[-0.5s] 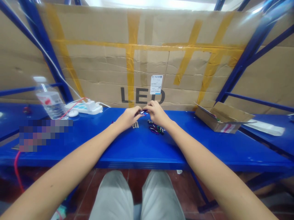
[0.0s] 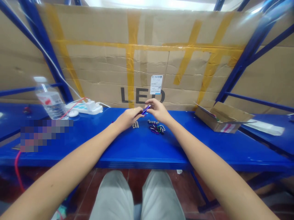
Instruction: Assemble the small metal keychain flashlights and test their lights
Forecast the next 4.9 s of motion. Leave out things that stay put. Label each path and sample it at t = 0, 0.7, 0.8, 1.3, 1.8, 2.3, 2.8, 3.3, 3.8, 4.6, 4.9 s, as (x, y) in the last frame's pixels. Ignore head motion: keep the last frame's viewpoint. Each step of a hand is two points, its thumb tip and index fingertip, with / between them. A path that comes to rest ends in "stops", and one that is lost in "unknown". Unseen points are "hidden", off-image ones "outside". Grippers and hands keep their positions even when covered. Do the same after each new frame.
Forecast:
left hand: (143, 115)/(143, 114) (145, 117)/(145, 110) (145, 118)/(145, 110) (145, 117)/(143, 106) (145, 118)/(143, 111) (144, 115)/(143, 114) (143, 112)/(143, 112) (144, 113)/(141, 112) (142, 112)/(141, 111) (144, 113)/(144, 111) (143, 114)/(145, 112)
right hand: (146, 109)/(145, 104) (145, 108)/(142, 101) (144, 109)/(141, 102) (146, 105)/(145, 98) (144, 109)/(143, 104) (145, 108)/(145, 104) (145, 111)/(143, 107) (144, 112)/(143, 110) (144, 114)/(143, 111) (145, 112)/(146, 109) (146, 113)/(146, 110)

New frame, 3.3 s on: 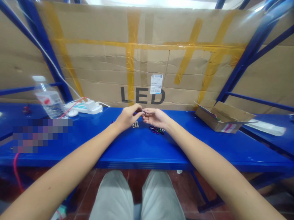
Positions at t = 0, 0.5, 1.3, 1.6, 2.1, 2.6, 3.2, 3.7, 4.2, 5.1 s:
purple metal keychain flashlight: (143, 112) (143, 112) (145, 110) (145, 110) (145, 111) (145, 110) (142, 118) (142, 121) (142, 118) (143, 114)
left hand: (144, 112)/(141, 112) (142, 112)/(141, 111) (143, 113)/(143, 111) (143, 114)/(144, 112) (142, 112)/(143, 111) (140, 110)/(140, 109) (132, 108)/(131, 109) (130, 110)/(131, 109) (130, 108)/(132, 107) (137, 111)/(139, 110)
right hand: (144, 112)/(143, 110) (144, 114)/(143, 111) (145, 112)/(146, 109) (146, 112)/(146, 109) (146, 112)/(145, 109) (147, 112)/(146, 109) (142, 122)/(141, 119) (144, 123)/(139, 123) (140, 122)/(142, 119) (145, 117)/(141, 115)

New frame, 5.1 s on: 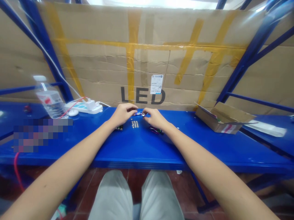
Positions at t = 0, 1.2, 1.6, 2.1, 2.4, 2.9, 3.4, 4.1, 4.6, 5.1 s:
purple metal keychain flashlight: (143, 114) (143, 113) (145, 113) (148, 110) (147, 111) (145, 113) (141, 113) (138, 111) (141, 110) (142, 111)
left hand: (137, 111)/(139, 110) (141, 112)/(142, 111) (132, 118)/(133, 119) (128, 120)/(130, 121) (131, 117)/(131, 118) (143, 114)/(144, 114) (142, 115)/(141, 112) (141, 108)/(140, 106) (144, 111)/(144, 110) (141, 109)/(142, 114)
right hand: (145, 117)/(141, 115) (144, 115)/(142, 114) (144, 117)/(145, 115) (147, 114)/(147, 111) (146, 115)/(146, 113) (143, 117)/(142, 116) (141, 117)/(139, 116) (149, 117)/(147, 118) (147, 106)/(146, 107) (146, 111)/(145, 112)

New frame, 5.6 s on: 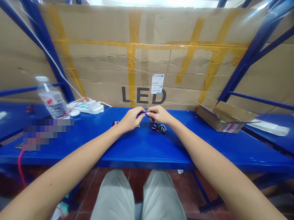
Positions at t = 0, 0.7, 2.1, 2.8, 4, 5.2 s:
purple metal keychain flashlight: (143, 114) (145, 113) (142, 112) (136, 111) (140, 117) (141, 111)
left hand: (145, 114)/(146, 114) (146, 115)/(145, 116) (144, 112)/(144, 112) (140, 112)/(141, 111) (142, 117)/(143, 119) (143, 112)/(140, 110)
right hand: (147, 114)/(150, 118) (148, 116)/(151, 116) (148, 112)/(150, 115) (155, 126)/(154, 128) (146, 122)/(143, 124) (142, 115)/(142, 112)

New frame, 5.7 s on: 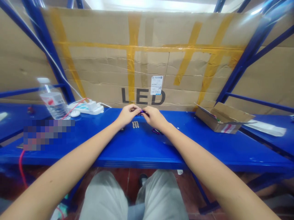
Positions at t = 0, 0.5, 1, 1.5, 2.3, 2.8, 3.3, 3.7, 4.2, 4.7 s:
purple metal keychain flashlight: (142, 112) (138, 115) stops
left hand: (143, 108)/(140, 110) (126, 97)/(140, 105) stops
right hand: (143, 113)/(143, 114) (140, 117)/(137, 116) (139, 119)/(138, 118) (139, 118)/(141, 118) (139, 118)/(142, 118) (140, 118)/(142, 118) (141, 117)/(142, 118) (141, 116)/(140, 116) stops

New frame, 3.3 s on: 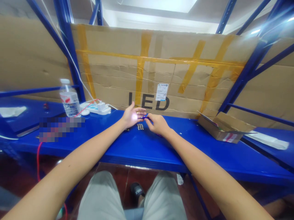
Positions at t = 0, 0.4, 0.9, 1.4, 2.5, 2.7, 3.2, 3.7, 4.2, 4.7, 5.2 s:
black metal flashlight body: hidden hidden hidden hidden hidden hidden hidden hidden (129, 122) (148, 113) (151, 112)
left hand: (133, 101)/(145, 109) (133, 102)/(144, 109) (133, 102)/(144, 109) (133, 102)/(144, 109) (142, 118)/(143, 117) (141, 118)/(141, 118) (138, 120)/(139, 120) (137, 116)/(137, 116) (128, 131)/(131, 124) (149, 119)/(148, 108) (135, 122)/(143, 125)
right hand: (146, 119)/(147, 121) (146, 119)/(145, 119) (146, 119)/(145, 120) (146, 119)/(145, 119) (150, 118)/(149, 115) (151, 118)/(148, 117) (150, 121)/(147, 123) (151, 121)/(148, 121) (159, 117)/(155, 118) (148, 117)/(149, 119) (150, 117)/(152, 117)

